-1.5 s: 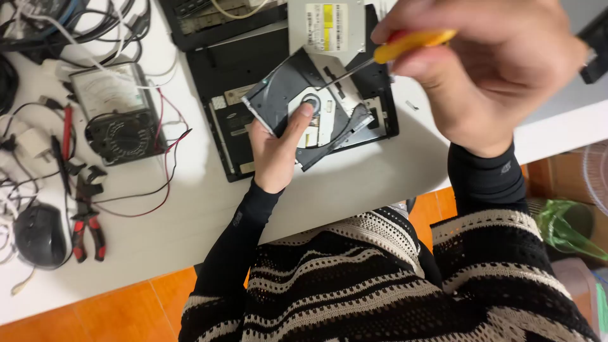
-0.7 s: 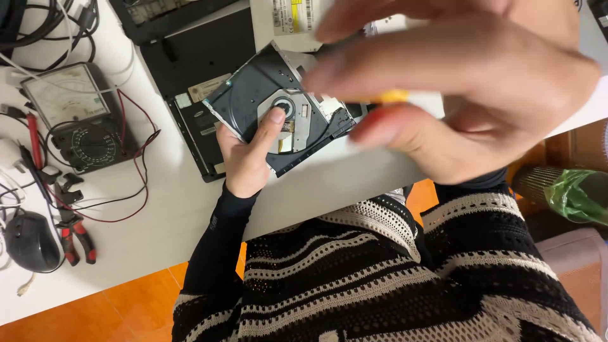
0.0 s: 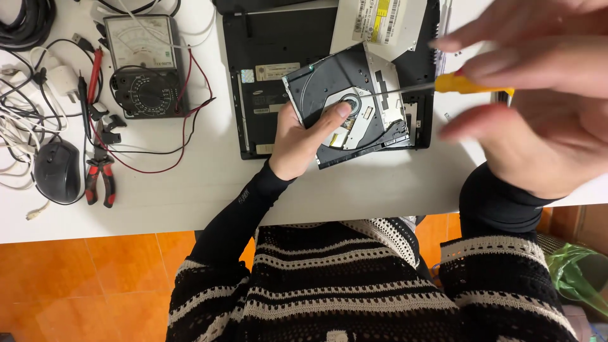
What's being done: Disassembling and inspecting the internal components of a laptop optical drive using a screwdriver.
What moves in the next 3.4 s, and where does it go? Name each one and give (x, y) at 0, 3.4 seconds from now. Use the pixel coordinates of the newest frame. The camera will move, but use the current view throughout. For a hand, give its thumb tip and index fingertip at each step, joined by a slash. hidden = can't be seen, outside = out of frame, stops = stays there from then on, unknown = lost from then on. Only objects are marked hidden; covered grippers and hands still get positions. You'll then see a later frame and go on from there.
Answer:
black and silver optical drive: (347, 106) (330, 99)
yellow and red screwdriver: (456, 84) (564, 66)
left hand: (343, 109)/(347, 95) (288, 80)/(285, 62)
right hand: (451, 97)/(484, 58) (602, 81)/(574, 69)

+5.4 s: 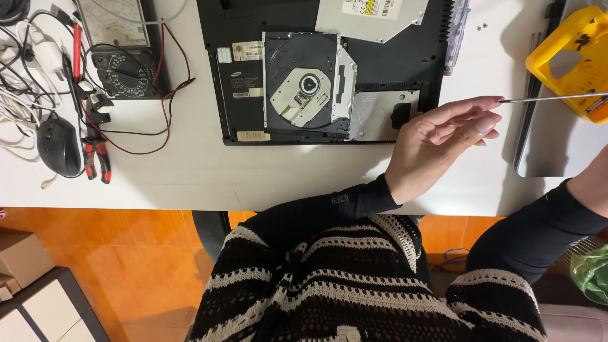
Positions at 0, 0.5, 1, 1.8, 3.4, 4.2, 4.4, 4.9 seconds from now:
black and silver optical drive: (307, 84) (307, 84) (307, 84) (307, 84) (335, 76) (358, 65) (341, 78) (313, 82)
yellow and red screwdriver: hidden outside outside outside outside (441, 80) (417, 82) (392, 37)
left hand: (481, 128)/(490, 111) (484, 120)/(491, 111) (500, 113)/(504, 100) (516, 46)/(521, 38) (330, 141)/(330, 29) (335, 156)/(221, 4) (213, 54)/outside (213, 49)/(299, 2)

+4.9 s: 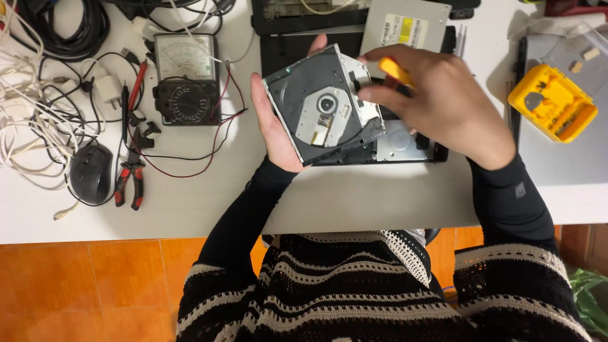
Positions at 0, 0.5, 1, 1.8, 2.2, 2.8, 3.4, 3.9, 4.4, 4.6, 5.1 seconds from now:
black and silver optical drive: (323, 106) (322, 123) (319, 125) (313, 128) (310, 126) (316, 127) (319, 128) (321, 127) (314, 118) (307, 114) (311, 104)
yellow and red screwdriver: (395, 71) (384, 91) (367, 111) (346, 114) (345, 128) (370, 113) (367, 123) (468, 64) (492, 117) (499, 133) (513, 164)
left hand: (253, 74)/(325, 46) (255, 97)/(324, 72) (246, 103)/(315, 72) (243, 114)/(304, 86) (241, 105)/(303, 79) (239, 102)/(308, 78) (246, 107)/(316, 85) (243, 104)/(315, 81) (238, 100)/(301, 76) (229, 95)/(290, 67) (238, 80)/(301, 53)
right hand: (359, 101)/(366, 66) (368, 117)/(370, 84) (360, 116)/(357, 96) (345, 115)/(342, 105) (346, 132)/(340, 123) (361, 120)/(352, 103) (354, 127)/(353, 111) (449, 95)/(448, 81) outside/(605, 107) (566, 139)/(570, 128) (504, 161)/(515, 146)

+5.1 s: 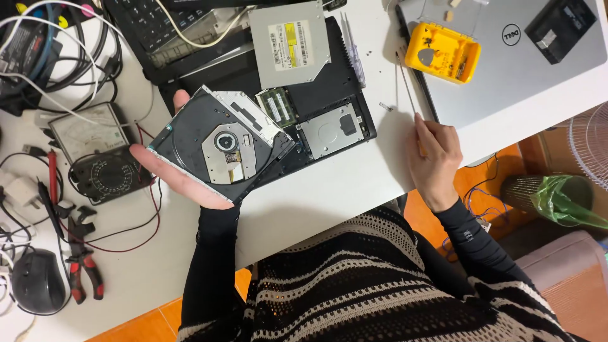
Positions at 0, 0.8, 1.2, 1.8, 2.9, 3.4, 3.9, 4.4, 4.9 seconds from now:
black and silver optical drive: (223, 145) (224, 142) (228, 149) (215, 161) (224, 158) (226, 158) (225, 158) (224, 155) (223, 161)
yellow and red screwdriver: (419, 133) (394, 135) (375, 136) stops
clear-handled tester screwdriver: (355, 62) (346, 45) (364, 49) (312, 129) (311, 123) (312, 122) stops
left hand: (137, 151)/(188, 107) (142, 154)/(152, 111) (141, 148)/(196, 104) (132, 178)/(196, 124) (137, 156)/(199, 117) (137, 155)/(201, 118) (138, 155)/(201, 120) (137, 157)/(202, 117) (149, 190)/(209, 128)
right hand: (415, 131)/(416, 116) (352, 61)/(363, 58) (368, 60)/(367, 52) (303, 135)/(307, 123) (303, 132)/(304, 121) (305, 130)/(305, 121) (305, 130)/(306, 121) (304, 128)/(305, 115) (306, 131)/(311, 117)

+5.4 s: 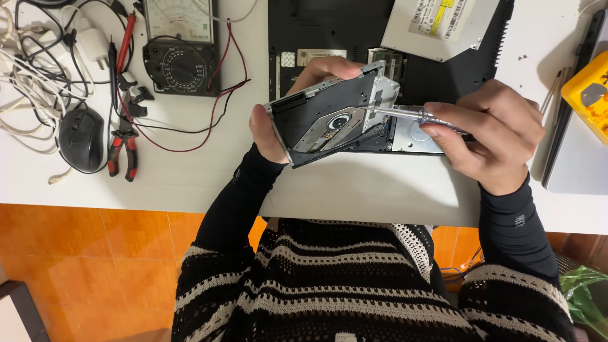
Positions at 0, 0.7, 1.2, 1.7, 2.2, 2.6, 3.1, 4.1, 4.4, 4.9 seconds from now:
black and silver optical drive: (333, 114) (344, 116) (342, 115) (342, 114) (350, 97) (380, 81) (355, 68) (336, 59) (341, 55) (331, 58)
clear-handled tester screwdriver: (429, 118) (438, 107) (438, 106) (439, 103) (431, 77) (469, 41) (414, 87) (430, 98) (428, 104) (426, 102)
left hand: (247, 111)/(346, 81) (285, 66)/(365, 77) (280, 45)/(365, 72) (285, 37)/(368, 62) (278, 24)/(369, 19) (300, 44)/(359, 27) (306, 97)/(323, 65) (279, 69)/(291, 32) (293, 85)/(293, 44) (279, 72)/(288, 46)
right hand: (420, 121)/(437, 108) (430, 115)/(438, 98) (429, 114)/(435, 99) (430, 110)/(438, 99) (420, 91)/(421, 66) (432, 69)/(422, 62) (416, 99)/(427, 81) (430, 95)/(433, 87) (419, 100)/(427, 94) (416, 99)/(424, 90)

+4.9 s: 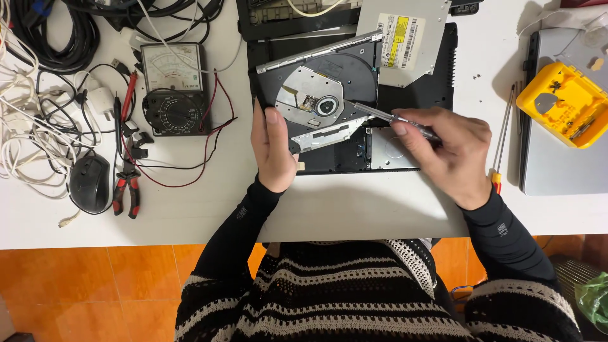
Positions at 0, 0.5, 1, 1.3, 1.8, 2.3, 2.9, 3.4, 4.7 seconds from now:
black and silver optical drive: (319, 95) (324, 94) (311, 97) (304, 100) (310, 86) (323, 86) (329, 95) (345, 103) (342, 123)
clear-handled tester screwdriver: (409, 125) (410, 124) (406, 137) (400, 151) (399, 135) (407, 127) (422, 128) (412, 125) (416, 131)
left hand: (273, 112)/(280, 88) (284, 105)/(287, 80) (268, 103)/(280, 78) (261, 106)/(282, 81) (264, 104)/(279, 78) (285, 119)/(276, 79) (287, 110)/(285, 77) (304, 128)/(303, 93) (287, 136)/(292, 99)
right hand: (399, 124)/(405, 115) (400, 123)/(407, 114) (399, 136)/(407, 128) (389, 153)/(406, 138) (392, 143)/(408, 123) (396, 129)/(414, 113) (408, 128)/(423, 115) (407, 130)/(423, 116) (410, 141)/(427, 122)

